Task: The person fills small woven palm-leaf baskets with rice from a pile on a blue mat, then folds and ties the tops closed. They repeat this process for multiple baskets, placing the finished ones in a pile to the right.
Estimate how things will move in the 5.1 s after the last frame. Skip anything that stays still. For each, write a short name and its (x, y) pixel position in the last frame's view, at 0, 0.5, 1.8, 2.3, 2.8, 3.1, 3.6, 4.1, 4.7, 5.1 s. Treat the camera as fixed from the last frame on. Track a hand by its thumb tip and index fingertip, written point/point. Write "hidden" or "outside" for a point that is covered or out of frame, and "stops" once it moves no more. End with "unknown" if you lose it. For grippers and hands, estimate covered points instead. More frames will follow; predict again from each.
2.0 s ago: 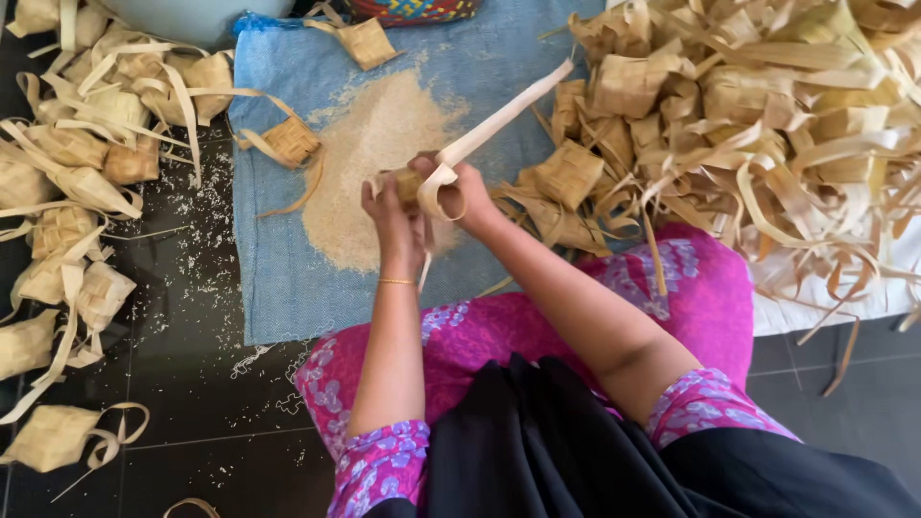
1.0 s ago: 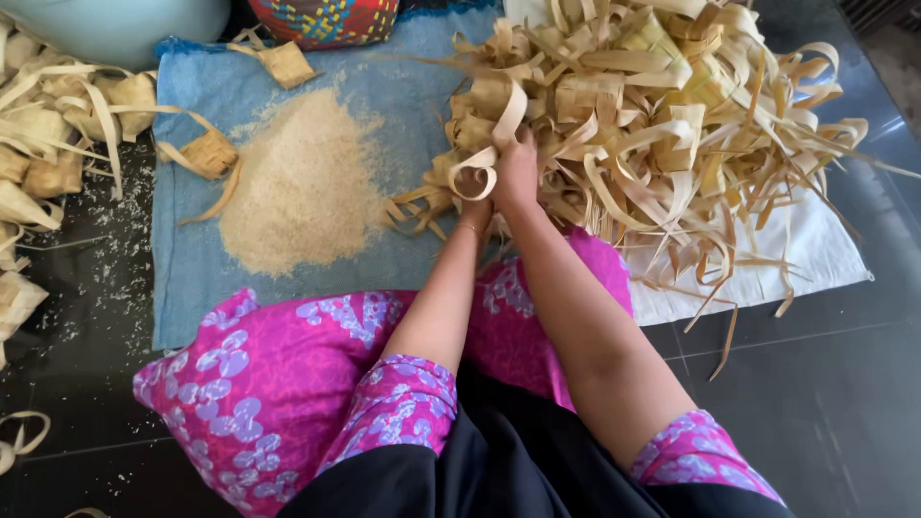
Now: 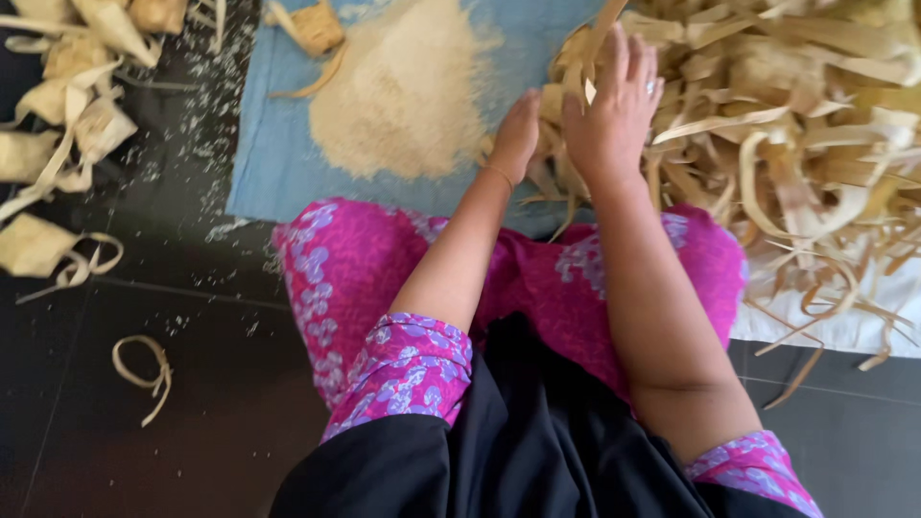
woven palm-leaf basket: (317, 27) (317, 27) (317, 27) (317, 27) (317, 27) (317, 27) (317, 27) (317, 27) (386, 28) (396, 41)
left hand: (535, 98)/(535, 89) (388, 103)/(389, 87) (351, 81)/(354, 93) (351, 105)/(326, 86) (361, 96)/(350, 76) (346, 142)/(308, 121) (362, 102)/(326, 88) (334, 43)/(312, 40) (340, 0)/outside (398, 103)/(373, 79)
right hand: (571, 97)/(619, 30) (433, 176)/(427, 133) (377, 171)/(369, 159) (363, 152)/(352, 145) (415, 184)/(417, 154) (430, 199)/(477, 155) (401, 117)/(441, 75) (416, 48)/(419, 50) (388, 21)/outside outside

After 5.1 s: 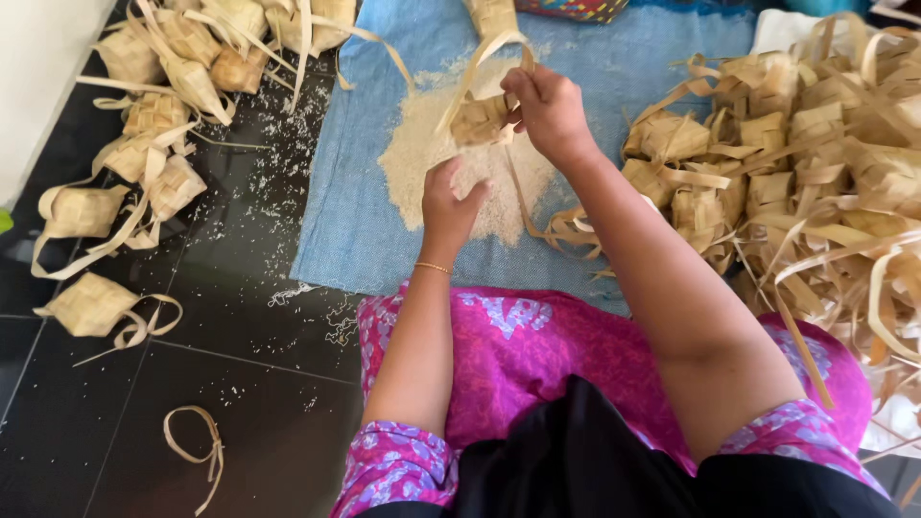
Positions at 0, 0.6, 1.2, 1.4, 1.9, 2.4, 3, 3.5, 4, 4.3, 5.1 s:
woven palm-leaf basket: (482, 121) (490, 146) (486, 200) (487, 201) (482, 205) (483, 193) (458, 167) (464, 174) (467, 162) (469, 163) (466, 156)
left hand: (487, 183)/(462, 158) (490, 165)/(475, 164) (506, 178)/(471, 158) (510, 179)/(475, 159) (477, 160)/(471, 157) (481, 170)/(468, 170) (469, 170)/(460, 156) (475, 172)/(466, 151) (477, 169)/(465, 157) stops
right hand: (512, 76)/(505, 93) (502, 107)/(514, 71) (510, 173)/(490, 191) (511, 174)/(491, 192) (509, 178)/(495, 187) (518, 167)/(502, 175) (492, 184)/(514, 169) (475, 75)/(465, 111) (510, 165)/(518, 165) (489, 161)/(491, 139) (502, 112)/(501, 120)

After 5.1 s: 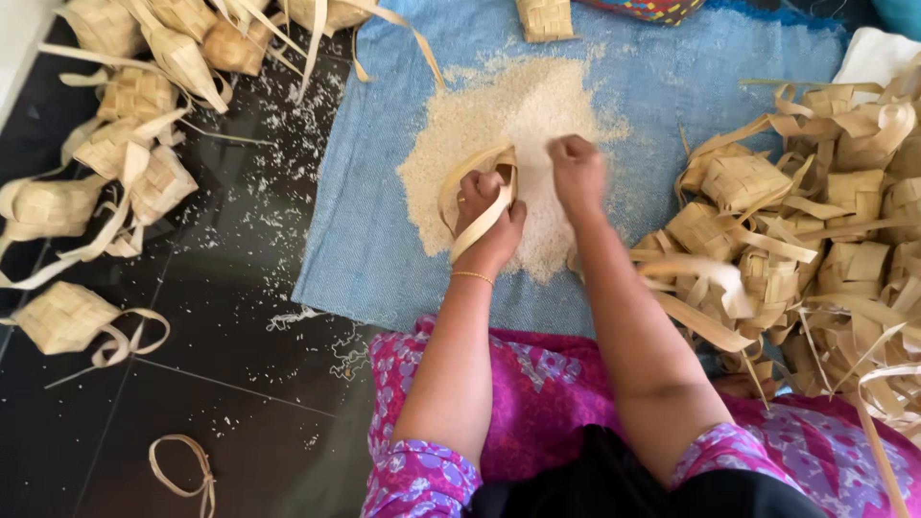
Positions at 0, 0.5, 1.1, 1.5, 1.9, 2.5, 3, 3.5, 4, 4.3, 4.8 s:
woven palm-leaf basket: (497, 178) (498, 179) (495, 179) (495, 181) (495, 177) (484, 174) (486, 180) (486, 180) (497, 185) (525, 189) (518, 193)
left hand: (519, 206)/(499, 191) (511, 205)/(498, 191) (513, 199)/(501, 189) (507, 204)/(500, 191) (510, 203)/(502, 192) (496, 203)/(490, 195) (499, 204)/(496, 195) (504, 202)/(499, 195) (494, 202)/(488, 196) (505, 203)/(498, 195) (536, 201)/(519, 196)
right hand: (548, 139)/(545, 146) (524, 148)/(525, 158) (524, 120)/(507, 150) (539, 176)/(548, 173) (524, 136)/(527, 142) (544, 154)/(537, 163) (517, 180)/(525, 174) (512, 119)/(493, 157) (531, 173)/(535, 158) (525, 215)/(533, 164) (525, 217)/(529, 179)

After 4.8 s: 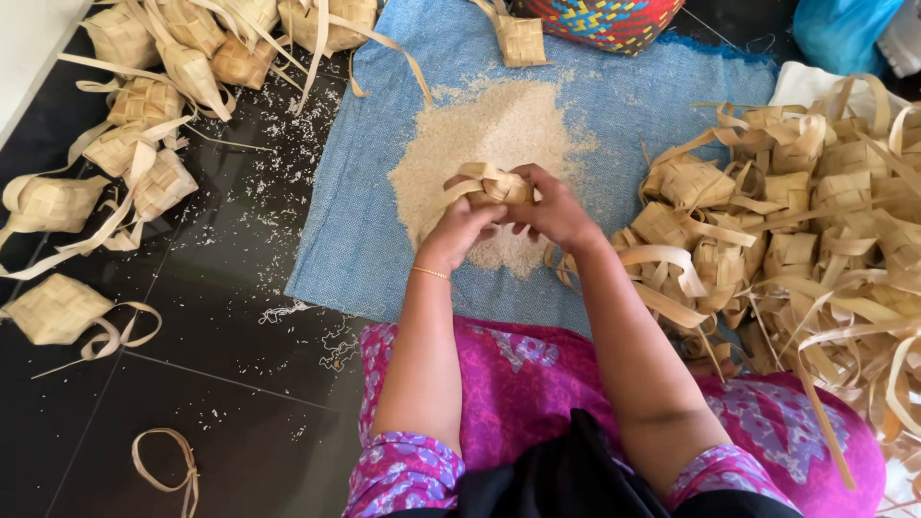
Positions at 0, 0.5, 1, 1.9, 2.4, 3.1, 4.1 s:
woven palm-leaf basket: (499, 191) (517, 195) (686, 189) (774, 236) (796, 237) (764, 236) hidden
left hand: (515, 198)/(500, 196) (525, 208)/(503, 186) (680, 211)/(672, 193) (748, 242)/(771, 223) (761, 255)/(774, 199) (516, 225)/(495, 191) (417, 222)/(385, 194)
right hand: (506, 215)/(509, 182) (535, 210)/(532, 185) (685, 186)/(727, 145) (823, 217)/(810, 203) outside (645, 299)/(656, 283) (446, 278)/(430, 256)

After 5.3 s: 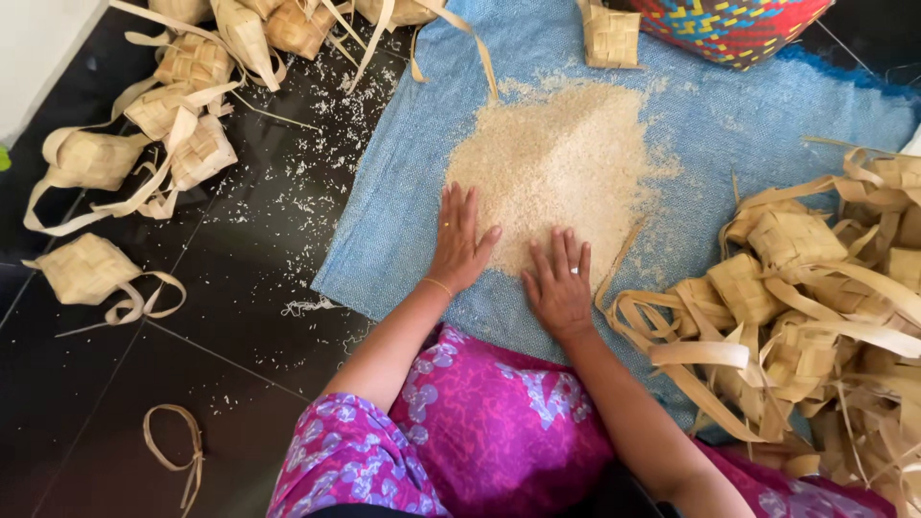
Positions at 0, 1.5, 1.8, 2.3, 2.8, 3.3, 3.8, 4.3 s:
woven palm-leaf basket: (85, 269) (82, 262) (265, 224) (590, 242) (576, 225) (546, 197) (553, 217) (560, 199)
left hand: (500, 230)/(473, 187) (161, 262)/(162, 258) (202, 198)/(207, 179) (574, 187)/(558, 169) (570, 221)/(553, 205) (556, 218)/(541, 206) (562, 229)/(544, 213) (558, 219)/(546, 212)
right hand: (519, 272)/(529, 241) (557, 257)/(556, 244) (555, 238)/(553, 227) (619, 219)/(606, 211) (601, 222)/(584, 212) (572, 201)/(586, 199) (592, 128)/(564, 162) (584, 198)/(596, 196)

